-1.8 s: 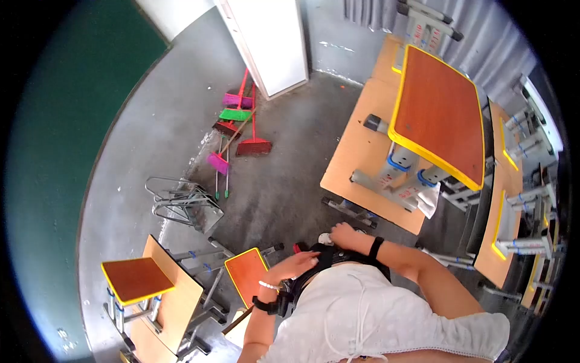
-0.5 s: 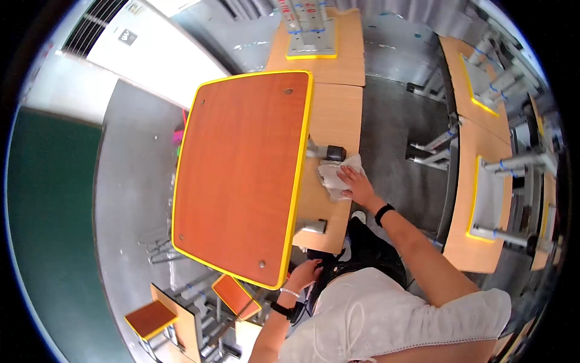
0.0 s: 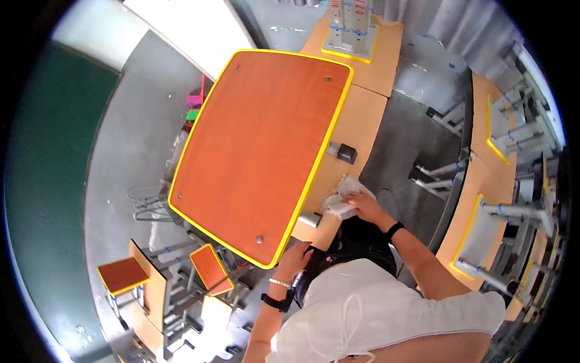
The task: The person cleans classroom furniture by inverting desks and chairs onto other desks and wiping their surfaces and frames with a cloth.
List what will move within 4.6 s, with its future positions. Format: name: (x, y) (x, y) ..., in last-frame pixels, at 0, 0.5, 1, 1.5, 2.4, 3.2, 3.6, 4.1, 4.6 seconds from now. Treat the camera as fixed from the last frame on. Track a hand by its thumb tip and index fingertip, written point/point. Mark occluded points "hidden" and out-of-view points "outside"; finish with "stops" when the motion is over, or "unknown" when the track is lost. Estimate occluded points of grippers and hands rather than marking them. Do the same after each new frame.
white cleaning cloth: (345, 198) (369, 94) (354, 107) (329, 72) (360, 151) (325, 246) (274, 301) (272, 313) (275, 304)
yellow-edged stool with gray legs: (263, 162) (263, 162) (263, 162) (263, 162) (263, 162) (263, 162) (263, 162) (263, 162) (271, 133)
left hand: (312, 252)/(311, 244) (348, 239)/(344, 237) (375, 144)/(358, 129) (385, 152)/(378, 131) (379, 170)/(374, 170) (289, 299)/(284, 295) (293, 295)/(276, 281) (282, 304)/(275, 295) (288, 297)/(280, 295)
right hand: (355, 209)/(345, 200) (379, 109)/(379, 108) (369, 143)/(353, 129) (333, 96)/(324, 80) (381, 172)/(379, 172) (345, 227)/(338, 222) (296, 248)/(290, 257) (307, 241)/(297, 240) (312, 47)/(306, 41)

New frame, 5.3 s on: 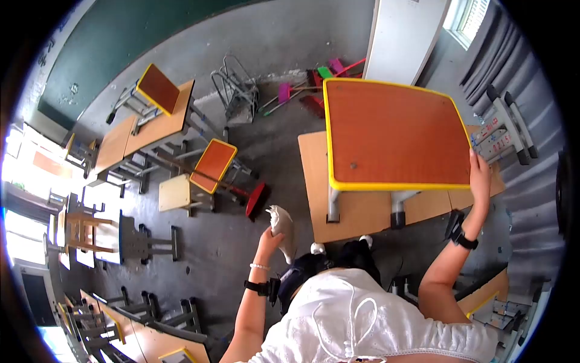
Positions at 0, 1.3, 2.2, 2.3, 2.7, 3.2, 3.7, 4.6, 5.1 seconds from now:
white cleaning cloth: (283, 231) (329, 236) (426, 233) (437, 226) (477, 186) (471, 184) stops
yellow-edged stool with gray legs: (388, 150) (389, 161) (398, 152) (398, 152) (398, 152) (384, 150) (401, 118) (408, 131) (404, 144)
left hand: (283, 234)/(280, 226) (320, 253)/(331, 240) (418, 239)/(424, 227) (430, 231)/(436, 214) (401, 233)/(403, 216) (340, 198)/(333, 191) (365, 150)/(358, 155) (350, 102)/(352, 91) (357, 136)/(347, 121)
right hand: (473, 149)/(471, 156) (481, 149)/(476, 153) (436, 240)/(439, 230) (448, 231)/(450, 223) (468, 194)/(473, 183) (417, 191)/(419, 174) (434, 131)/(432, 139) (440, 143)/(439, 139) (433, 153)/(436, 147)

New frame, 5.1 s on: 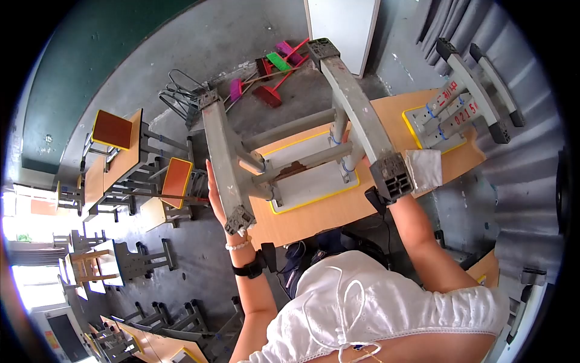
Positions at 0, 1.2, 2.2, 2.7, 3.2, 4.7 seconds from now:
white cleaning cloth: (423, 169) (423, 169) (417, 169) (336, 214) (328, 215) (248, 224)
left hand: (212, 180)/(211, 161) (221, 210)/(222, 192) (296, 241)/(292, 232) (302, 243)/(295, 230) (324, 237)/(326, 215) (256, 332)/(259, 330)
right hand: (364, 142)/(370, 133) (376, 164)/(384, 153) (406, 180)/(409, 178) (334, 234)/(335, 221) (343, 230)/(329, 220) (258, 237)/(258, 229)

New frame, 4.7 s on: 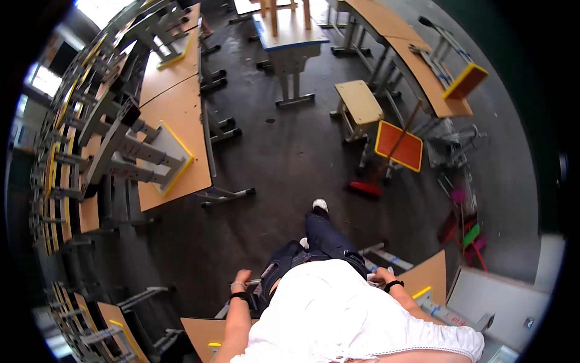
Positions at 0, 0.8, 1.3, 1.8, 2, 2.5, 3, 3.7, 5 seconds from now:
white cleaning cloth: (384, 276) (291, 90) (173, 61) (172, 88) (172, 93) (159, 98) (146, 107) (174, 90) (193, 133)
left hand: (250, 272)/(252, 274) (242, 145)/(240, 148) (197, 120)/(198, 130) (184, 92)/(171, 94) (195, 88)/(177, 94) (182, 92)/(163, 99) (163, 100)/(146, 110) (196, 85)/(180, 93) (206, 145)/(197, 147)
right hand: (369, 282)/(373, 277) (297, 95)/(300, 95) (189, 71)/(182, 68) (189, 94)/(177, 94) (189, 91)/(178, 93) (173, 96)/(163, 98) (155, 104)/(146, 108) (196, 82)/(182, 93) outside/(118, 2)

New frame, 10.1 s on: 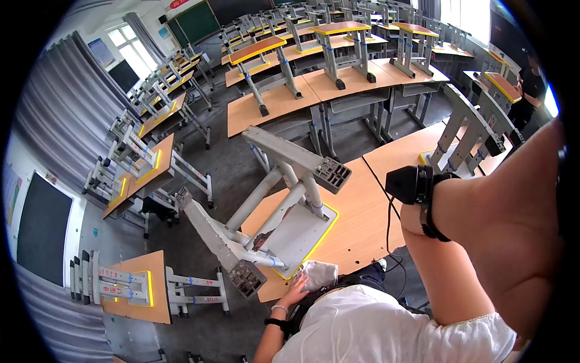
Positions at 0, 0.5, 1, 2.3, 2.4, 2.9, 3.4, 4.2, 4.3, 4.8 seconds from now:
white cleaning cloth: (318, 275) (319, 275) (318, 275) (314, 275) (302, 289) (312, 278) (321, 268) (420, 212) stops
yellow-edged stool with gray legs: (274, 216) (274, 216) (274, 216) (274, 216) (274, 216) (274, 216) (274, 216) (274, 218) (275, 219) (284, 225)
left hand: (308, 292)/(308, 276) (308, 293)/(308, 276) (308, 293)/(308, 277) (315, 298)/(311, 277) (317, 298)/(311, 276) (325, 296)/(313, 273) (279, 283)/(275, 275) (279, 259)/(266, 252) (278, 262)/(263, 254) (281, 263)/(272, 254)

